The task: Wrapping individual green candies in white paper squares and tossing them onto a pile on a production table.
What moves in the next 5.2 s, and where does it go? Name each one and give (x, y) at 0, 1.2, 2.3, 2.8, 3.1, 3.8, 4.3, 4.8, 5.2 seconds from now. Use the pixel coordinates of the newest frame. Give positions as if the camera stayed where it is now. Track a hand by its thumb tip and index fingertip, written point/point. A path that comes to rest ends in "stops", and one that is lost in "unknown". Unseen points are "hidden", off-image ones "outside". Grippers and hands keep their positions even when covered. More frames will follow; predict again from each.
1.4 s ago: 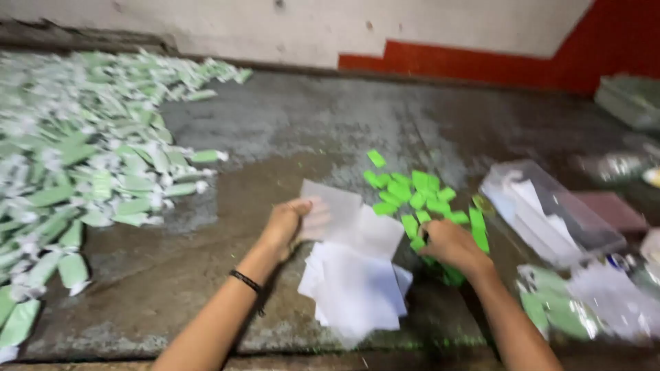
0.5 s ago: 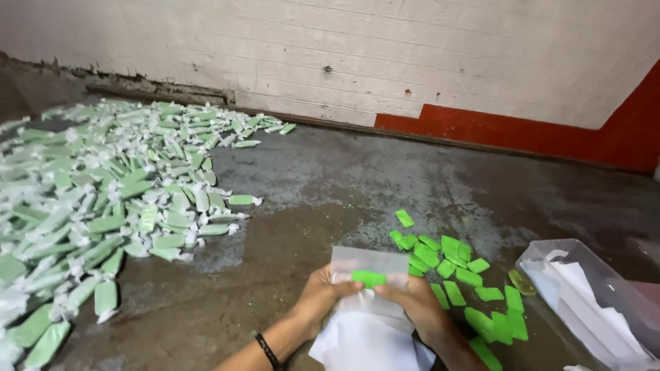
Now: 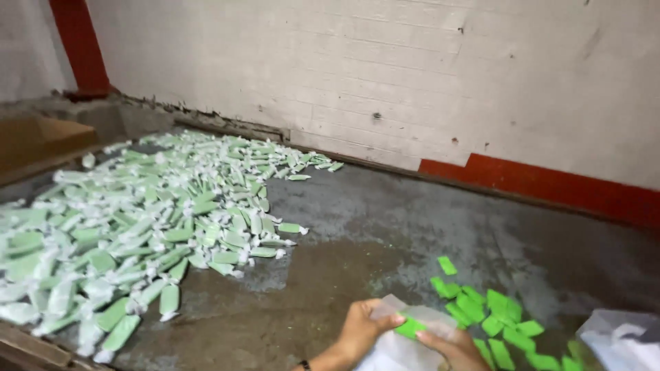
green candy: (410, 328) (402, 322) (418, 334) (427, 325) hidden hidden hidden hidden hidden
white paper square: (415, 322) (406, 315) (416, 333) (427, 325) (434, 329) hidden hidden hidden hidden
white paper square: hidden hidden hidden hidden hidden (415, 329) (415, 329) (400, 328) (404, 324)
left hand: (403, 319)/(399, 316) (401, 315)/(386, 293) (411, 337)/(408, 332) (411, 326)/(409, 331) (417, 352)/(414, 350) (392, 324)/(374, 311) (378, 314)/(379, 308) (387, 331)/(381, 325) (393, 315)/(392, 295)
right hand: (421, 337)/(413, 325) (439, 333)/(436, 323) (420, 342)/(422, 337) (450, 322)/(448, 319) (460, 311)/(451, 310) (477, 335)/(471, 326) (429, 350)/(426, 327) (433, 337)/(438, 323) (428, 341)/(435, 312)

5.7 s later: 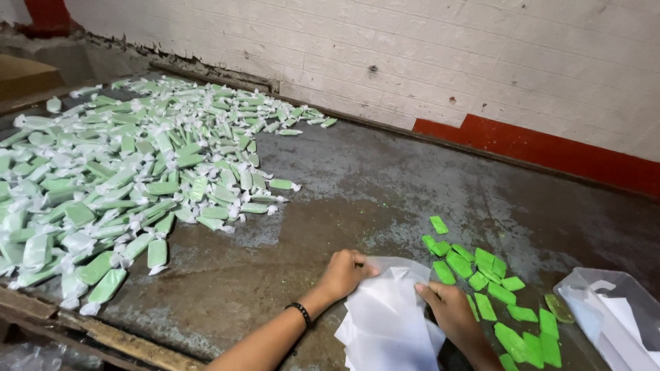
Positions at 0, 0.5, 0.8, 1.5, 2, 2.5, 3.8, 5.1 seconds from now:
green candy: (428, 295) (430, 297) (458, 272) (402, 276) (401, 280) (402, 282) (395, 276) (408, 282)
white paper square: (397, 280) (394, 254) (404, 264) (436, 282) (420, 284) (411, 284) (396, 273) (423, 282)
left hand: (381, 272)/(378, 272) (373, 256)/(378, 256) (375, 268)/(383, 266) (396, 274)/(397, 272) (391, 275)/(396, 269) (392, 278)/(397, 271) (391, 271)/(382, 268) (398, 288)/(400, 274)
right hand: (418, 287)/(430, 306) (436, 293)/(438, 286) (436, 280)/(444, 271) (415, 290)/(413, 271) (413, 289)/(407, 284) (416, 291)/(415, 288) (436, 280)/(431, 271) (425, 281)/(422, 278)

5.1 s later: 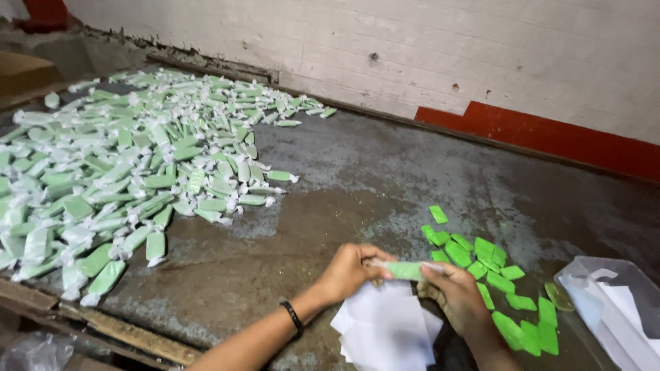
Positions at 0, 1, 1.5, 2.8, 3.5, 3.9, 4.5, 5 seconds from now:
white paper square: hidden (378, 289) (374, 273) (365, 289) (386, 277) (385, 273) (374, 257) (369, 269)
left hand: (394, 276)/(396, 262) (363, 237)/(358, 219) (357, 270)/(354, 264) (361, 260)/(356, 261) (369, 255)/(368, 259) (365, 254)/(369, 256) (367, 243)/(361, 243) (361, 254)/(369, 242)
right hand: (423, 270)/(420, 267) (475, 253)/(474, 250) (474, 250)/(522, 229) (605, 283)/(566, 245) (453, 259)/(451, 246) (407, 355)/(386, 326) (418, 324)/(397, 279) (475, 281)/(474, 223)

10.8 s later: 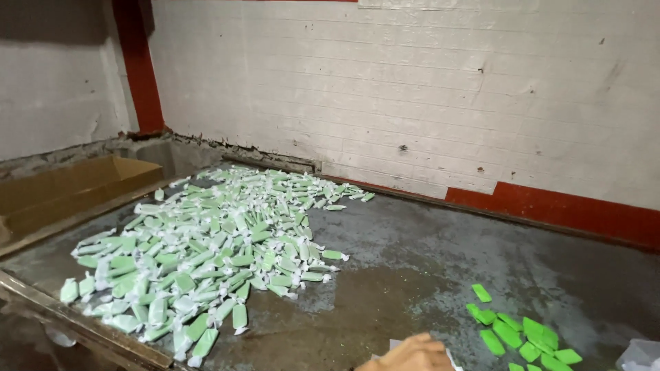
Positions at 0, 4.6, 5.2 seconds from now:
white paper square: (400, 348) outside outside

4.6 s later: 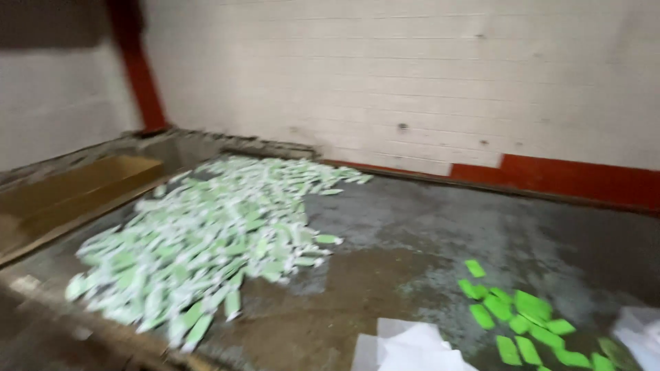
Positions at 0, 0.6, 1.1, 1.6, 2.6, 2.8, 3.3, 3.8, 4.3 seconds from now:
white paper square: (369, 352) (369, 352) (390, 340) (403, 318) (431, 318) (432, 318) (435, 310) (428, 315) (430, 337)
green candy: (482, 315) (482, 315) (482, 315) (483, 308) (419, 314) (419, 316) (419, 308) (416, 308) (424, 324)

